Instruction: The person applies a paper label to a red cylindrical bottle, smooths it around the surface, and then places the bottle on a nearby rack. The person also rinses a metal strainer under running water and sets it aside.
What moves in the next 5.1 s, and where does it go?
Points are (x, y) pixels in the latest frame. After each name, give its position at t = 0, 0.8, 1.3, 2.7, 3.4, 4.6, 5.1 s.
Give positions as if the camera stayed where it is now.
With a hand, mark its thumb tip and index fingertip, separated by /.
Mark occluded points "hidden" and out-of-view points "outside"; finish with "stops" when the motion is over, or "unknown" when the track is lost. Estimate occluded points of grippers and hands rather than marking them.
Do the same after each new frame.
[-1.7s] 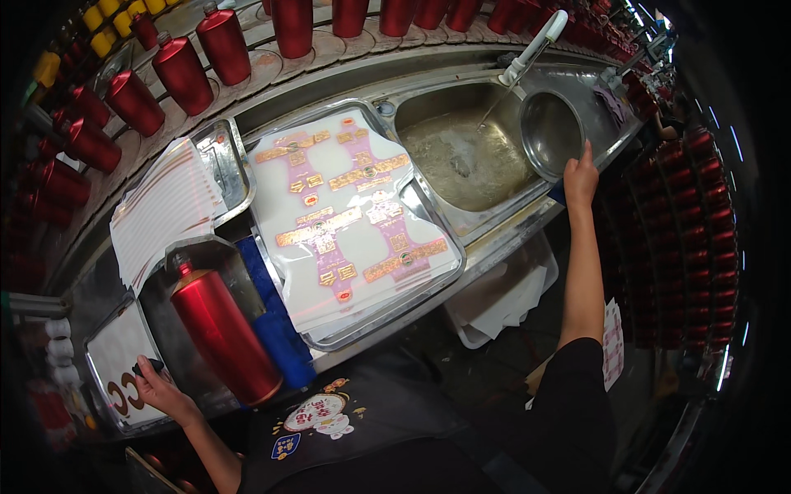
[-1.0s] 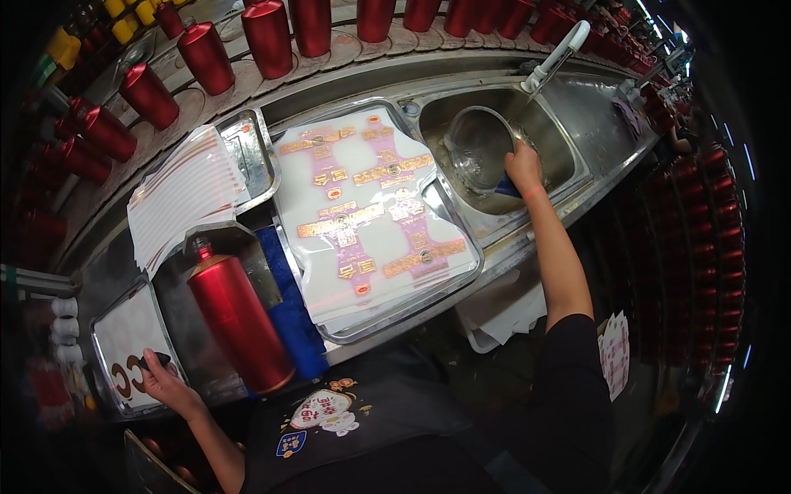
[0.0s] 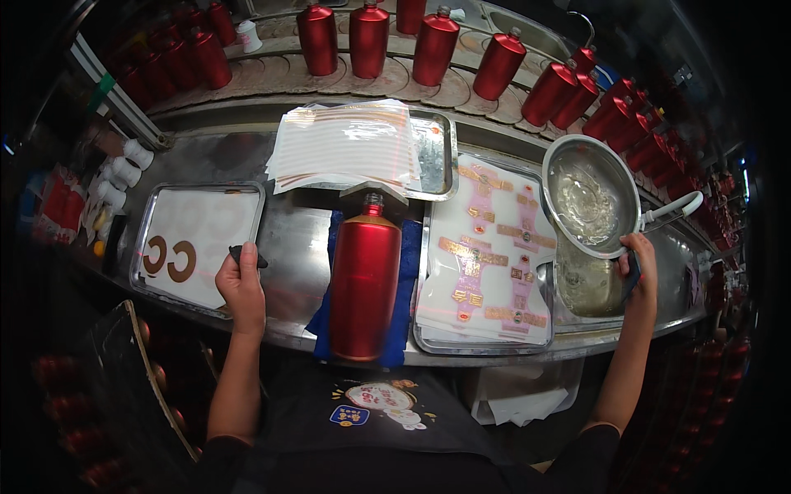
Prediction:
round metal bowl: (591, 196) (373, 114) (374, 121) (423, 101) (470, 128) (398, 117) (343, 119)
blue plastic squeegee: (632, 274) (452, 147) (453, 150) (479, 147) (532, 187) (473, 162) (424, 151)
left hand: (247, 246)/(255, 267) (221, 242)/(231, 265) (216, 241)/(226, 259) (218, 238)/(227, 261) (224, 238)/(233, 262) (218, 244)/(224, 271) (214, 246)/(222, 262)
right hand: (626, 236)/(627, 242) (428, 117)/(430, 120) (430, 122)/(431, 125) (463, 111)/(463, 114) (519, 149)/(518, 150) (451, 124)/(447, 124) (399, 116)/(394, 118)

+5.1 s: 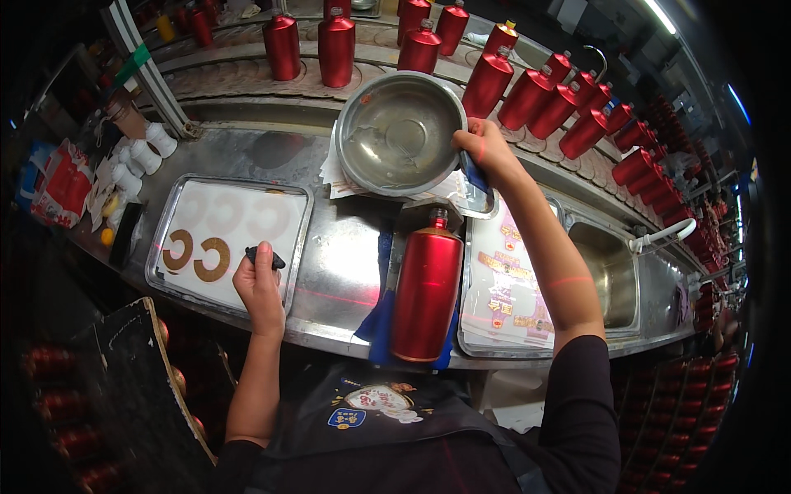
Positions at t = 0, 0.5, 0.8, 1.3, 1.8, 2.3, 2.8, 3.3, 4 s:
round metal bowl: (400, 133) (415, 114) (439, 99) (488, 135) (502, 154) (600, 255) (617, 294) (616, 274) (616, 260)
blue plastic squeegee: (473, 173) (476, 158) (491, 150) (533, 191) (539, 219) (604, 318) (593, 329) (609, 312) (607, 298)
left hand: (262, 246)/(270, 263) (263, 243)/(270, 264) (265, 239)/(273, 262) (272, 241)/(280, 262) (269, 236)/(272, 261) (276, 235)/(277, 256) (277, 237)/(279, 260) (295, 250)/(301, 275) (249, 232)/(251, 255)
right hand: (454, 138)/(448, 139) (462, 126)/(460, 129) (482, 116)/(479, 120) (528, 155)/(523, 154) (536, 188)/(539, 191) (611, 290)/(611, 294) (622, 314)/(632, 312) (623, 298)/(618, 302) (621, 284)/(618, 287)

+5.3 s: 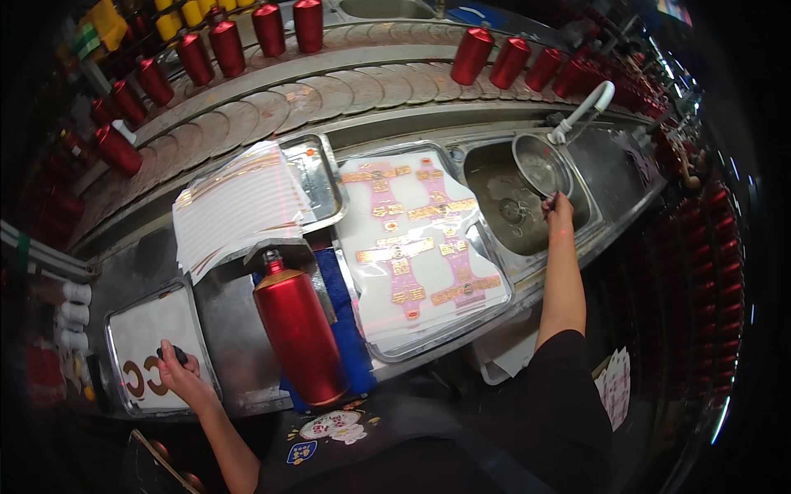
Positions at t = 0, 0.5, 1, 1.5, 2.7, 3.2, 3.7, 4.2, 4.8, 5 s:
round metal bowl: (541, 165) (545, 164) (546, 163) (550, 162) (534, 179) (531, 175) (529, 178) (532, 172) (518, 141) (474, 109)
blue plastic squeegee: (550, 206) (551, 205) (552, 200) (554, 202) (539, 219) (537, 217) (536, 218) (541, 214) (553, 202) (542, 184)
left hand: (160, 342)/(175, 361) (170, 340)/(184, 361) (170, 331)/(184, 352) (176, 322)/(189, 344) (161, 329)/(175, 348) (157, 338)/(170, 354) (156, 338)/(169, 358) (159, 340)/(172, 352) (240, 247)/(246, 259) (308, 172)/(287, 170)
right hand: (557, 189)/(554, 193) (559, 188)/(556, 192) (558, 185)/(557, 188) (562, 186)/(561, 192) (548, 201)/(547, 205) (545, 198)/(544, 201) (544, 200)/(543, 204) (548, 197)/(546, 201) (551, 173)/(549, 179) (526, 146)/(519, 148)

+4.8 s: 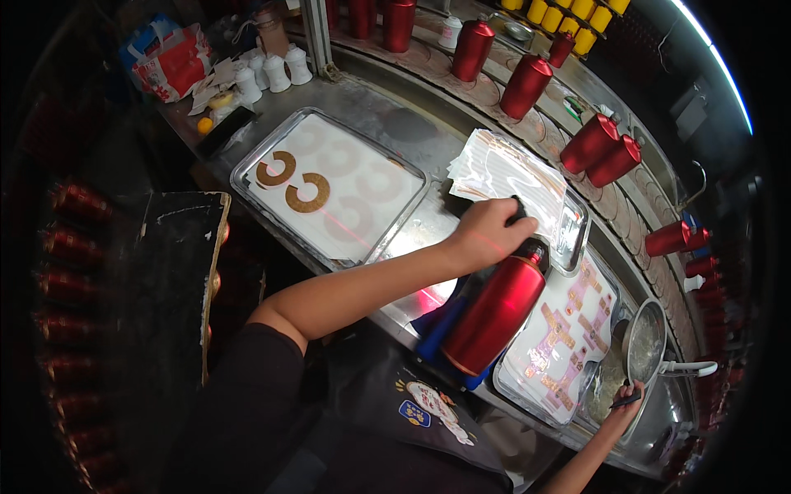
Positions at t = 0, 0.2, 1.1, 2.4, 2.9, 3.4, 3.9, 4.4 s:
round metal bowl: (645, 343) (653, 298) (430, 106) (415, 120) stops
blue plastic squeegee: (624, 400) (641, 380) (531, 203) (576, 399) (581, 393) (565, 414) (560, 378) (545, 380)
left hand: (533, 223)/(515, 230) (616, 244)/(587, 220) (386, 108)/(387, 102) (429, 105)/(412, 110) (347, 178)/(326, 184) (439, 111)/(424, 112) (403, 172)/(383, 181) (452, 224)/(439, 224)
right hand: (642, 382)/(637, 385) (656, 350)/(653, 347) (521, 144)/(515, 149) (603, 356)/(599, 344) (608, 348)/(602, 337) (596, 372)/(594, 357) (580, 336)/(560, 331) (565, 344)/(549, 338)

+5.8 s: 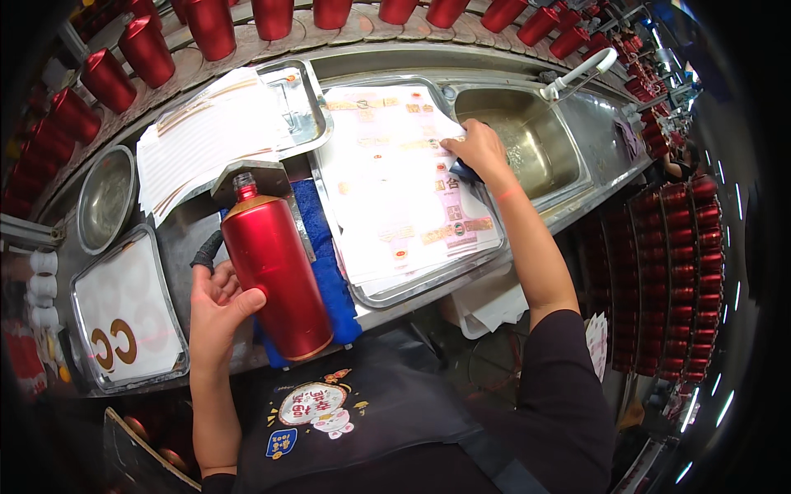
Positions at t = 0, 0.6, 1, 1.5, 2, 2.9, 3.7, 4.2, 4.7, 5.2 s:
pink and gold label: (428, 131) (444, 134) (293, 110) (295, 262) (251, 155) (279, 266) stops
blue plastic squeegee: (465, 172) (478, 160) (397, 144) (373, 301) (363, 181) (372, 338) (377, 328) hidden hidden hidden
left hand: (264, 290)/(229, 268) (269, 285)/(235, 265) (149, 214)/(189, 203) (253, 287)/(229, 276) (192, 202)/(168, 173) (239, 325)/(208, 289) (287, 331)/(234, 251) unknown
right hand: (449, 140)/(468, 128) (462, 120)/(466, 121) (339, 69)/(320, 78) (325, 234)/(318, 242) (316, 109)/(301, 123) (332, 295)/(338, 293) (335, 298)/(336, 292) (305, 311)/(284, 249) (316, 306)/(291, 247) (317, 281)/(301, 215)

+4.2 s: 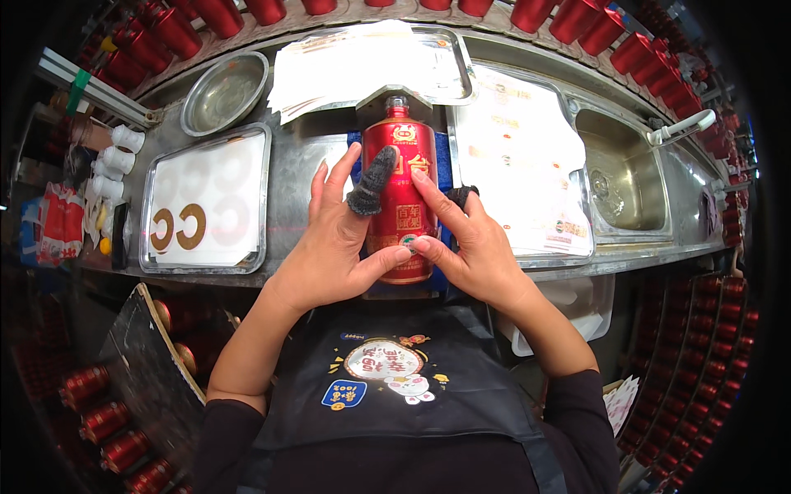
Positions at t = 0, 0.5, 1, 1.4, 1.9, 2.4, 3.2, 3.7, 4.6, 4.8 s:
right hand: (417, 246)/(419, 179) (426, 247)/(423, 182) (437, 223)/(440, 157) (428, 247)/(441, 162) (423, 268)/(445, 159) (418, 242)/(413, 167) (418, 247)/(414, 173) (420, 250)/(424, 172) unknown

